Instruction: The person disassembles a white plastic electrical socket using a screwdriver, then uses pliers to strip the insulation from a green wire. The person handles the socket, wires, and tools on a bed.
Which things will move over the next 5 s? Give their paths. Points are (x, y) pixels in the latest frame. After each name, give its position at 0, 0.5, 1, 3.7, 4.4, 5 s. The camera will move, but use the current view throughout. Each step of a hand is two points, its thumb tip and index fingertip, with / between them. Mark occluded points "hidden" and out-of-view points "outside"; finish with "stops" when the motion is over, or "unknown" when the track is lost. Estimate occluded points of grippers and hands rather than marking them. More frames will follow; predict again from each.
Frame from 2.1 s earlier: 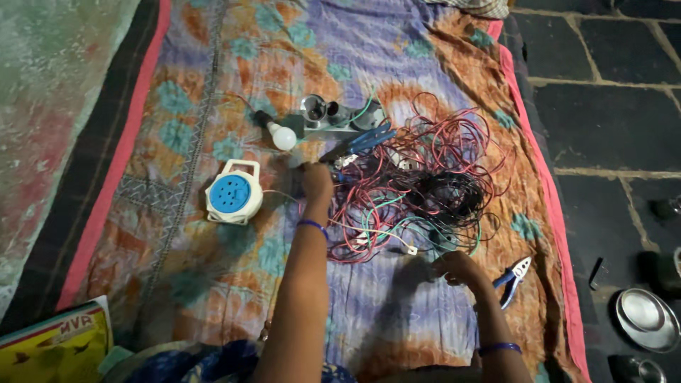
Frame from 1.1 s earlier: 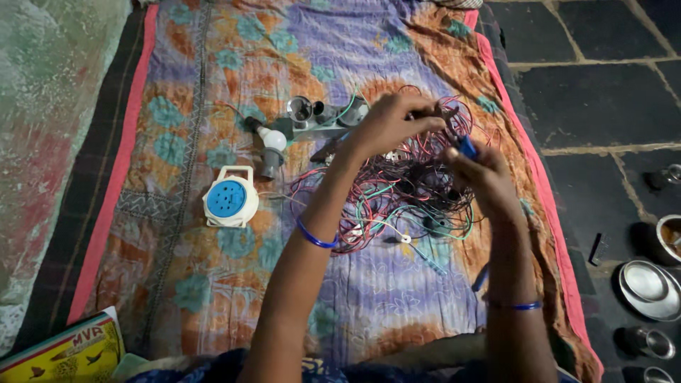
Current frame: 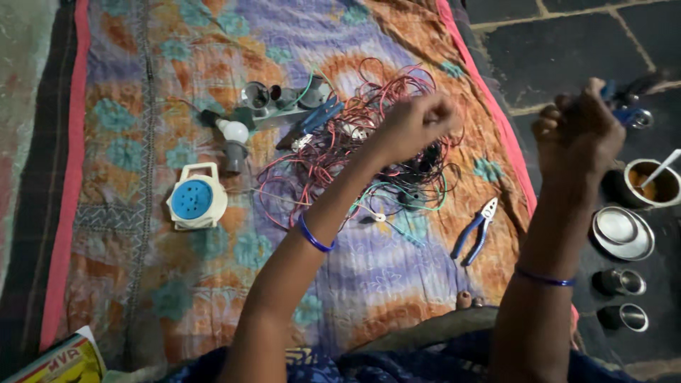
blue-handled wire stripper: (624, 100) (489, 138) (445, 169) (602, 87) (467, 76) (378, 131)
long green wire: (367, 202) (367, 202) (367, 202) (403, 173) (414, 145) (356, 155)
white plug with cord: (380, 217) (378, 172) (303, 100) (306, 114) stops
left hand: (455, 126)/(448, 121) (364, 163)/(362, 167) (319, 118)/(309, 112) unknown
right hand: (594, 79)/(585, 98) (468, 156)/(475, 153) (427, 189)/(433, 188) (560, 96)/(572, 87) (432, 90)/(436, 86) (362, 142)/(364, 144)

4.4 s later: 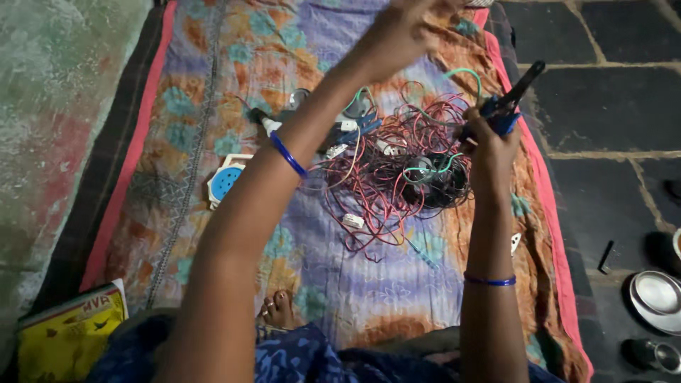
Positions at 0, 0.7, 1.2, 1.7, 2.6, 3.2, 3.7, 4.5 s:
blue-handled wire stripper: (509, 102) (414, 144) (418, 161) (457, 129) (451, 125) (465, 176) (457, 191) (537, 127)
short green wire: (356, 97) (356, 97) (326, 52) (303, 5) outside (374, 74) (421, 62) (365, 208)
long green wire: (447, 160) (394, 170) stops
left hand: (430, 42)/(444, 21) (338, 122)/(344, 112) (310, 73)/(316, 70) outside outside outside outside outside
right hand: (472, 111)/(476, 108) (397, 154)/(399, 156) (403, 179)/(412, 171) (434, 144)/(439, 143) (423, 138)/(428, 137) (450, 184)/(458, 180) (444, 202)/(446, 196) (510, 133)/(505, 132)

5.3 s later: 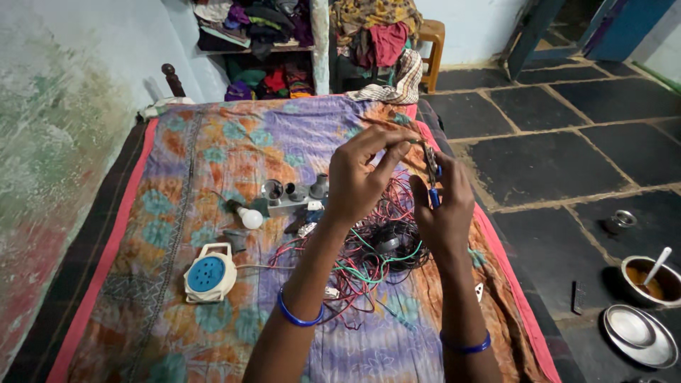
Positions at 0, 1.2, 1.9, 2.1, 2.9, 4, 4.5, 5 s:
blue-handled wire stripper: (432, 176) (443, 184) (419, 180) (404, 190) (389, 194) (403, 169) (404, 170) (409, 171)
short green wire: hidden (298, 157) (346, 160) (324, 156) (285, 141) (279, 121) (283, 117) (293, 114)
left hand: (407, 144)/(413, 133) (401, 157)/(414, 145) (401, 148)/(403, 150) (388, 146)/(391, 148) (369, 142)/(373, 140) (371, 133)/(367, 131) (375, 134)/(369, 131) (377, 138)/(372, 135)
right hand: (412, 177)/(433, 155) (435, 199)/(441, 194) (413, 195)/(430, 189) (396, 201)/(384, 204) (385, 216)/(383, 210) (421, 199)/(421, 146) (428, 204)/(422, 151) (430, 201)/(424, 148)

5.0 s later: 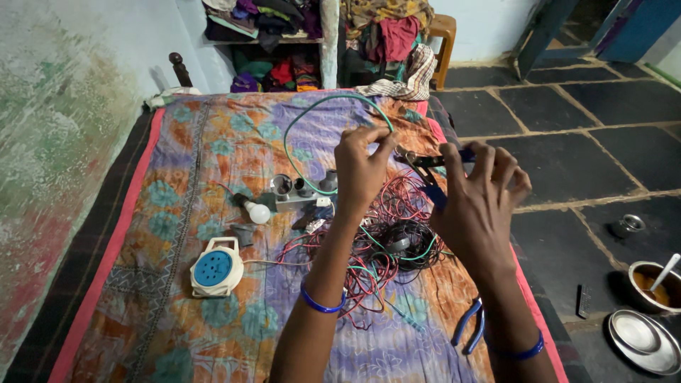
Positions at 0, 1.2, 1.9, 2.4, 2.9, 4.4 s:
blue-handled wire stripper: (428, 170) (407, 210) (437, 179) (438, 178) (419, 194) (408, 228)
short green wire: (309, 107) (309, 187) (329, 129) (333, 129) (345, 125) (332, 125)
left hand: (395, 135)/(389, 131) (359, 114)/(365, 114) (414, 139)/(407, 137) (419, 140)/(414, 140) (401, 143)/(407, 139) (383, 127)/(394, 131)
right hand: (449, 202)/(445, 147) (404, 232)/(413, 192) (443, 218)/(459, 160) (450, 214)/(459, 162) (416, 231)/(403, 204) (408, 251)/(408, 205)

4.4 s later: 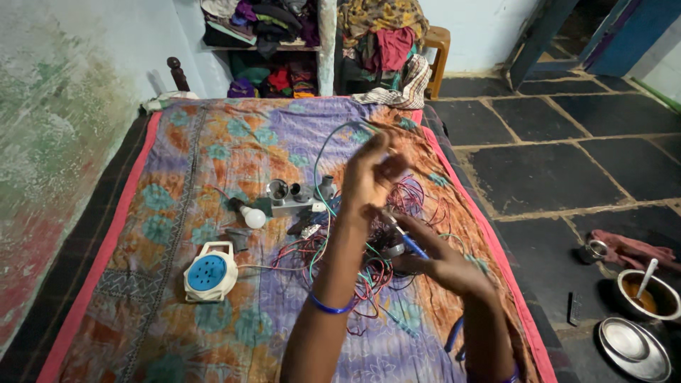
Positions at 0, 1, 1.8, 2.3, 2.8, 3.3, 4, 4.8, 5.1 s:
blue-handled wire stripper: (404, 236) (451, 194) (438, 202) (436, 216) (433, 214) (433, 215) (456, 204) (454, 203) (439, 206)
short green wire: (332, 134) (340, 139) (346, 131) (365, 118) (376, 115) (345, 112) (345, 141) (364, 119) (374, 118)
left hand: (382, 137)/(392, 141) (427, 158)/(428, 154) (407, 153)/(419, 156) (422, 159)/(431, 167) (421, 155)/(428, 163) (420, 153)/(434, 156) (431, 162)/(441, 157) (423, 152)/(434, 160) (423, 154)/(432, 160)
right hand: (405, 258)/(404, 213) (446, 235)/(473, 174) (450, 236)/(443, 194) (434, 234)/(429, 200) (430, 235)/(440, 187) (432, 242)/(444, 185) (447, 246)/(471, 181) (460, 235)/(466, 186) (447, 235)/(449, 194)

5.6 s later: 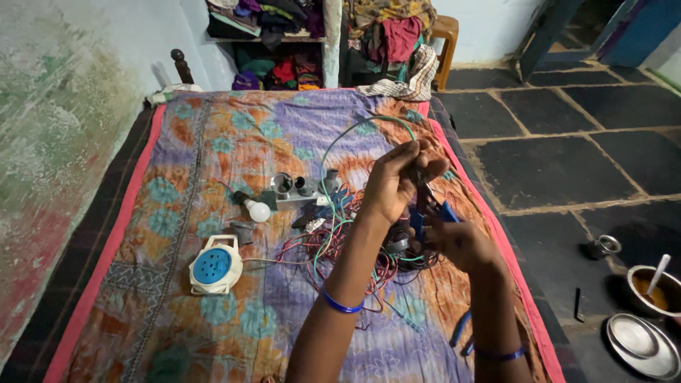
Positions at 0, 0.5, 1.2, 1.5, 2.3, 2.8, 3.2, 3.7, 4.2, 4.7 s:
short green wire: (350, 128) (362, 125) (356, 129) (358, 129) (350, 130) (363, 163) (371, 173) (371, 175) (369, 172) (365, 170)
left hand: (412, 143)/(425, 143) (418, 154)/(416, 162) (401, 144)/(409, 157) (406, 147)/(413, 157) (406, 142)/(415, 144) (416, 154)/(415, 148) (421, 156)/(422, 159) (424, 160)/(423, 164) (422, 159)/(421, 159) (419, 159)/(420, 158)
right hand: (433, 231)/(413, 215) (437, 219)/(443, 183) (414, 230)/(422, 187) (437, 221)/(439, 175) (436, 227)/(411, 205) (413, 221)/(413, 200) (416, 213)/(444, 179) (421, 210)/(426, 193) (419, 209)/(438, 185) (421, 214)/(434, 184)

